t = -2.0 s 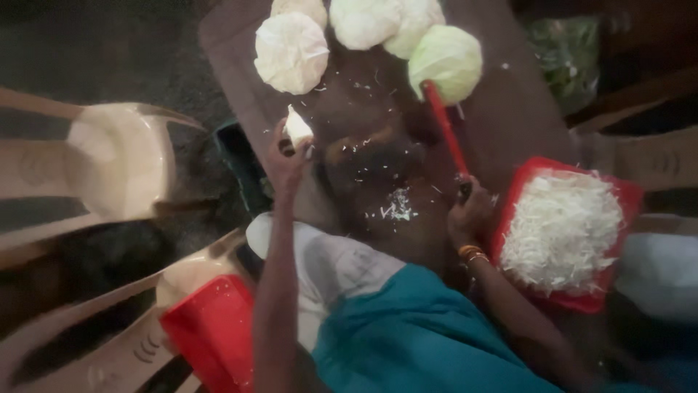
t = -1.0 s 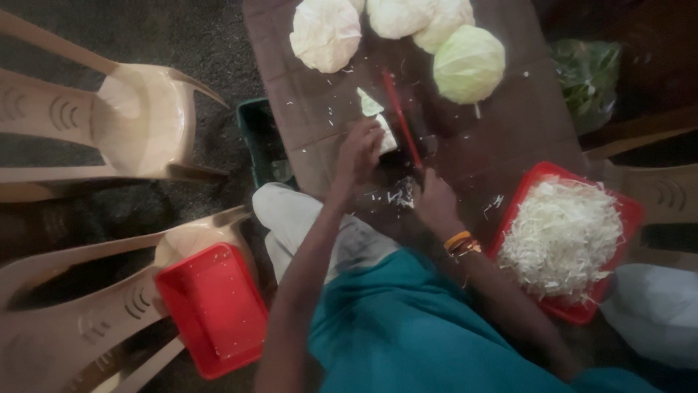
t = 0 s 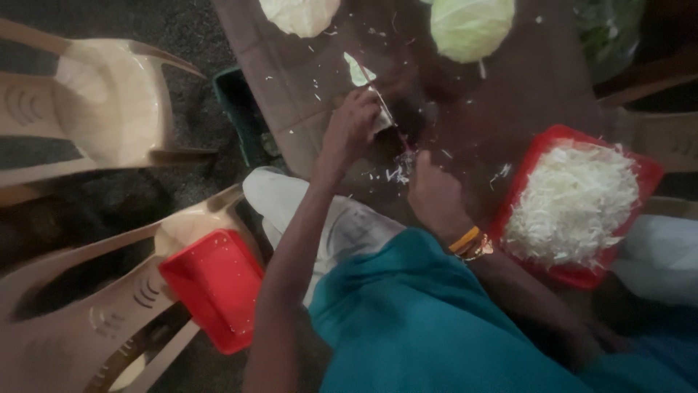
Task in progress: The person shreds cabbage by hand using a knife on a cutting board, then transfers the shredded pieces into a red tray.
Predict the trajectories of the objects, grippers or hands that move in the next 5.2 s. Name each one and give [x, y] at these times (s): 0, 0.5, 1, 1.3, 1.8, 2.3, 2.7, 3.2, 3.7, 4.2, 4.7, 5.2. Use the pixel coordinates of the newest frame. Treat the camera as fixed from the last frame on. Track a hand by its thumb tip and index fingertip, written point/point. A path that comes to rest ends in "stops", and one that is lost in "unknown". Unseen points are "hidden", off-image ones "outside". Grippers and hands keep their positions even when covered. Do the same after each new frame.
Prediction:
long red knife: [389, 118] [389, 109] [387, 119] [388, 110] [385, 121] [379, 110] [380, 111] [376, 110] [372, 101] [375, 111] [371, 116] [370, 114]
left hand: [370, 124]/[378, 113] [372, 119]/[379, 114] [377, 122]/[377, 115] [373, 119]/[377, 114] [369, 122]/[373, 120] [370, 121]/[372, 118] [371, 117]/[372, 113] [367, 117]/[369, 113] [365, 117]/[366, 112] [370, 122]/[368, 113] [362, 121]/[364, 116] [362, 124]/[364, 120]
right hand: [413, 173]/[422, 163] [394, 151]/[408, 127] [402, 174]/[416, 151] [395, 161]/[410, 133] [400, 172]/[414, 153] [395, 163]/[408, 152] [393, 164]/[406, 137] [394, 165]/[408, 154] [386, 150]/[399, 139] [390, 165]/[404, 138] [390, 166]/[402, 154] [388, 163]/[397, 137]

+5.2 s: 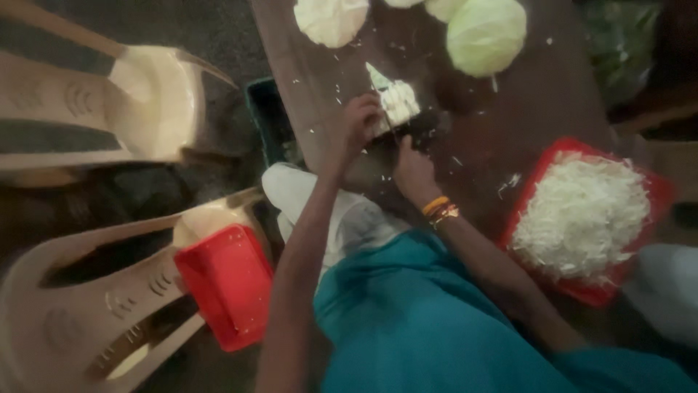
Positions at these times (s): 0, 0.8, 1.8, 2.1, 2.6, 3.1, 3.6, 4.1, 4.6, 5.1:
long red knife: [387, 115] [385, 115] [387, 121] [383, 118] [384, 127] [381, 118] [415, 82] [466, 86] [426, 98] [417, 114]
left hand: [378, 119]/[381, 114] [380, 118]/[378, 111] [371, 123]/[376, 117] [372, 124]/[375, 120] [368, 126]/[373, 122] [366, 129]/[370, 128] [380, 132]/[386, 103] [372, 143]/[415, 103] [400, 128]/[380, 88] [405, 133]/[395, 89]
right hand: [401, 163]/[411, 138] [394, 166]/[408, 139] [397, 165]/[409, 146] [394, 163]/[403, 139] [396, 168]/[407, 154] [396, 167]/[407, 141] [418, 157]/[424, 147] [450, 162]/[455, 158] [431, 163]/[442, 155] [416, 169]/[434, 152]

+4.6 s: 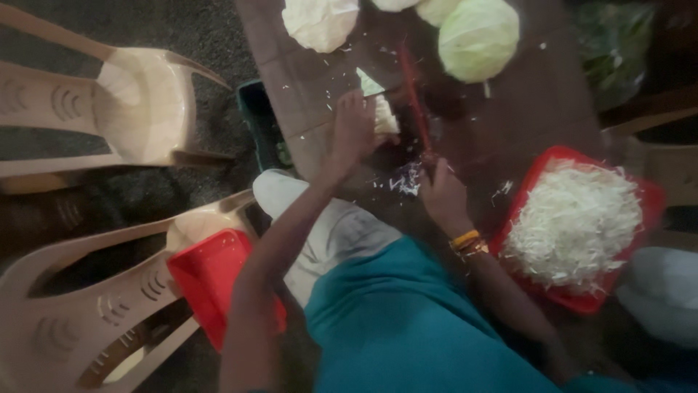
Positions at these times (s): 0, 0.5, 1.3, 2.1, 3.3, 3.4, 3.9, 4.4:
long red knife: [417, 107] [408, 122] [400, 125] [398, 122] [386, 109] [388, 118] [387, 116] [379, 106]
left hand: [391, 136]/[371, 96] [396, 142]/[385, 98] [381, 128]/[391, 108] [379, 124]/[387, 113] [374, 123]/[383, 104] [374, 121]/[384, 107] [371, 126]/[379, 112] [373, 130]/[377, 115]
right hand: [422, 171]/[433, 164] [408, 176]/[425, 159] [413, 168]/[427, 164] [411, 166]/[422, 162] [405, 169]/[419, 156] [404, 170]/[416, 162] [407, 171]/[420, 154] [402, 159]/[415, 152]

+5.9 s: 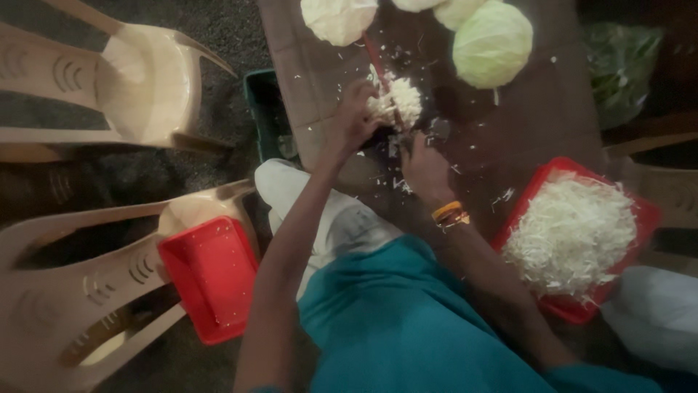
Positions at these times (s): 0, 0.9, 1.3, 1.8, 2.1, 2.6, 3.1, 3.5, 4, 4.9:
long red knife: [385, 90] [408, 98] [391, 106] [392, 99] [389, 109] [387, 106] [386, 110] [386, 107] [384, 104] [388, 95]
left hand: [378, 120]/[375, 94] [383, 116]/[380, 101] [379, 113]/[386, 105] [381, 118]/[379, 110] [379, 115]/[383, 112] [382, 117]/[385, 108] [380, 121]/[386, 114] [379, 118]/[381, 112] [379, 119]/[382, 113] [374, 113]/[373, 109]
right hand: [403, 149]/[418, 137] [420, 158]/[438, 147] [412, 167]/[426, 159] [413, 161]/[428, 144] [402, 147]/[412, 125] [397, 150]/[412, 129] [396, 151]/[412, 132] [398, 168]/[413, 156] [396, 166]/[412, 145] [406, 152]/[422, 141]

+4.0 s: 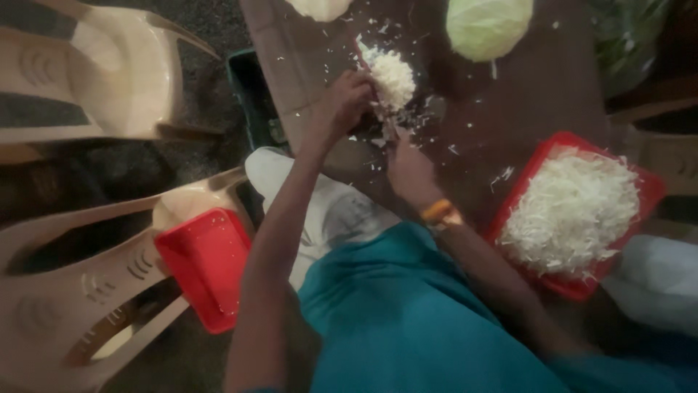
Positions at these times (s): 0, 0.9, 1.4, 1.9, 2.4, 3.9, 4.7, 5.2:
left hand: [369, 105]/[372, 98] [364, 99]/[363, 95] [365, 102]/[368, 103] [366, 100]/[365, 97] [365, 96]/[367, 97] [356, 107]/[364, 111] [352, 101]/[366, 92] [357, 111]/[363, 99]
right hand: [390, 153]/[406, 130] [400, 139]/[417, 127] [391, 130]/[408, 110] [389, 137]/[400, 115] [386, 133]/[392, 118] [390, 150]/[401, 126] [392, 137]/[401, 122] [391, 140]/[403, 122]

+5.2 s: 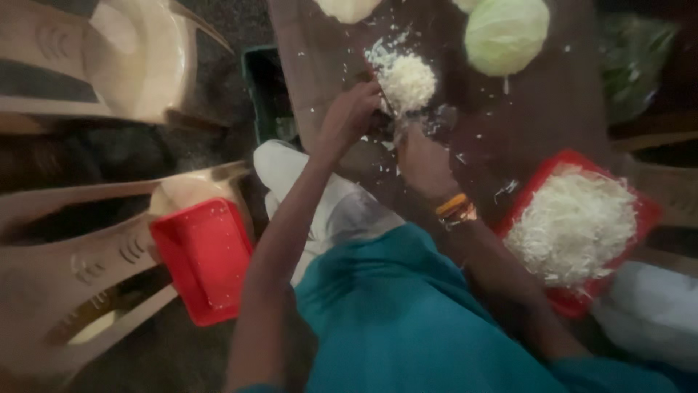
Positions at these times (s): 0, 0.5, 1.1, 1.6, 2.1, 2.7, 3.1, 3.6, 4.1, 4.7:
long red knife: [383, 94] [384, 95] [381, 103] [372, 72] [469, 75] [478, 75] [430, 102] [421, 97] [473, 71] [490, 69]
cabbage wedge: [407, 83] [406, 84] [405, 86] [407, 81] [412, 92] [434, 147] [421, 138] stops
left hand: [374, 115]/[381, 104] [367, 102]/[386, 93] [364, 109]/[379, 106] [367, 110]/[379, 104] [406, 90]/[394, 55] [433, 138]/[450, 118] [377, 104]/[372, 78] [372, 91]/[363, 65] outside outside
right hand: [404, 147]/[416, 131] [400, 148]/[414, 132] [390, 159]/[405, 129] [388, 147]/[407, 123] [449, 158]/[452, 148] [450, 157]/[451, 149] [432, 169]/[431, 180] [426, 159]/[426, 173] [452, 139]/[449, 150] [458, 137]/[454, 146]

